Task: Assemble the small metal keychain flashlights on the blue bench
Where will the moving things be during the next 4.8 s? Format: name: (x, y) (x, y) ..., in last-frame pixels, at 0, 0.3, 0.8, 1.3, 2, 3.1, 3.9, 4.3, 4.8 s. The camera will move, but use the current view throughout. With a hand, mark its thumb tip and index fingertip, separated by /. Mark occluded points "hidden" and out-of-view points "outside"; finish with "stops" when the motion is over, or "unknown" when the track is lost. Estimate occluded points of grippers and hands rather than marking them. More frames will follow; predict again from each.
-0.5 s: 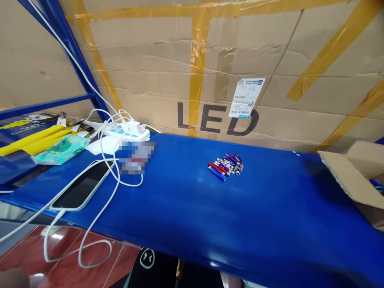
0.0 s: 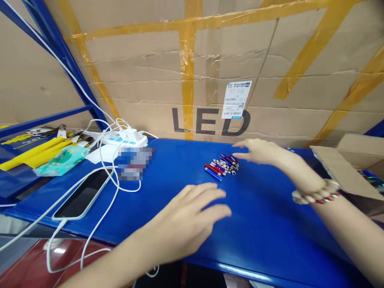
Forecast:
blue metal flashlight tube: (213, 174) (213, 174) (223, 176) hidden hidden hidden hidden (195, 155) (205, 178)
red metal flashlight tube: (214, 169) (214, 169) (221, 171) hidden hidden hidden hidden (170, 161) (170, 161)
bunch of small silver flashlight caps: (229, 166) (229, 166) (232, 169) (227, 166) (201, 157) (188, 156) stops
left hand: (217, 222)/(230, 207) (225, 195)/(227, 161) (238, 182)/(234, 153) (237, 171)/(238, 163) (193, 159)/(196, 153) (178, 158)/(178, 158) (190, 148)/(182, 150) (198, 155)/(195, 154) (211, 180)/(211, 176)
right hand: (235, 155)/(234, 147) (230, 161)/(226, 161) (234, 158)/(233, 160) (249, 142)/(247, 143) (218, 161)/(215, 153) (182, 176)/(181, 169) (202, 155)/(199, 155) (203, 156)/(199, 153) (203, 158)/(200, 145)

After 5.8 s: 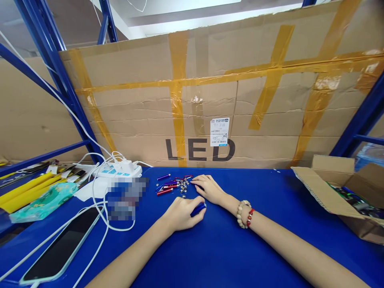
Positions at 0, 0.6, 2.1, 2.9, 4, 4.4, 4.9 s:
blue metal flashlight tube: (198, 209) hidden (188, 193) (168, 181) (189, 197) (188, 199) (187, 200)
left hand: (203, 209)/(203, 204) (196, 200)/(196, 195) (192, 194)/(192, 188) (175, 178)/(174, 175) (192, 197)/(194, 193) (193, 199)/(193, 195) (191, 203)/(191, 197)
right hand: (196, 187)/(190, 183) (197, 183)/(194, 182) (195, 194)/(192, 190) (192, 203)/(188, 187) (192, 203)/(191, 200) (193, 203)/(193, 204) (196, 205)/(196, 204)

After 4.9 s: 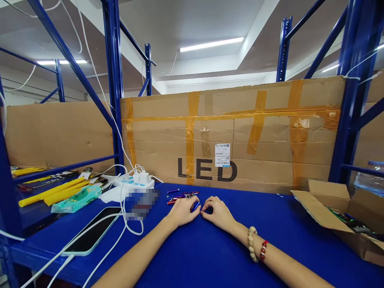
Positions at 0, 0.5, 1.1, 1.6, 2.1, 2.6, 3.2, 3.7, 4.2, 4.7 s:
blue metal flashlight tube: (196, 206) (189, 202) (195, 206) (196, 205) (203, 207) (210, 210) (197, 203) (198, 207) (197, 205) (197, 204)
left hand: (199, 207)/(199, 204) (193, 204)/(191, 200) (199, 208)/(198, 204) (201, 208)/(200, 205) (209, 215)/(208, 211) (213, 210)/(212, 210) (199, 200)/(199, 207) (199, 206)/(200, 213) stops
right hand: (203, 212)/(203, 212) (204, 211)/(204, 212) (202, 199)/(201, 200) (199, 201)/(199, 203) (202, 189)/(202, 194) (197, 199)/(196, 199) (202, 203)/(202, 203) (202, 199)/(199, 199) (201, 203)/(200, 201) (197, 204)/(198, 202)

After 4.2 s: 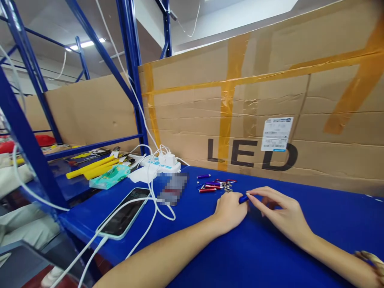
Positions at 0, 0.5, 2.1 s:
blue metal flashlight tube: (243, 199) (241, 197) (263, 226)
left hand: (245, 203)/(249, 210) (242, 201)/(244, 206) (267, 224)/(263, 222)

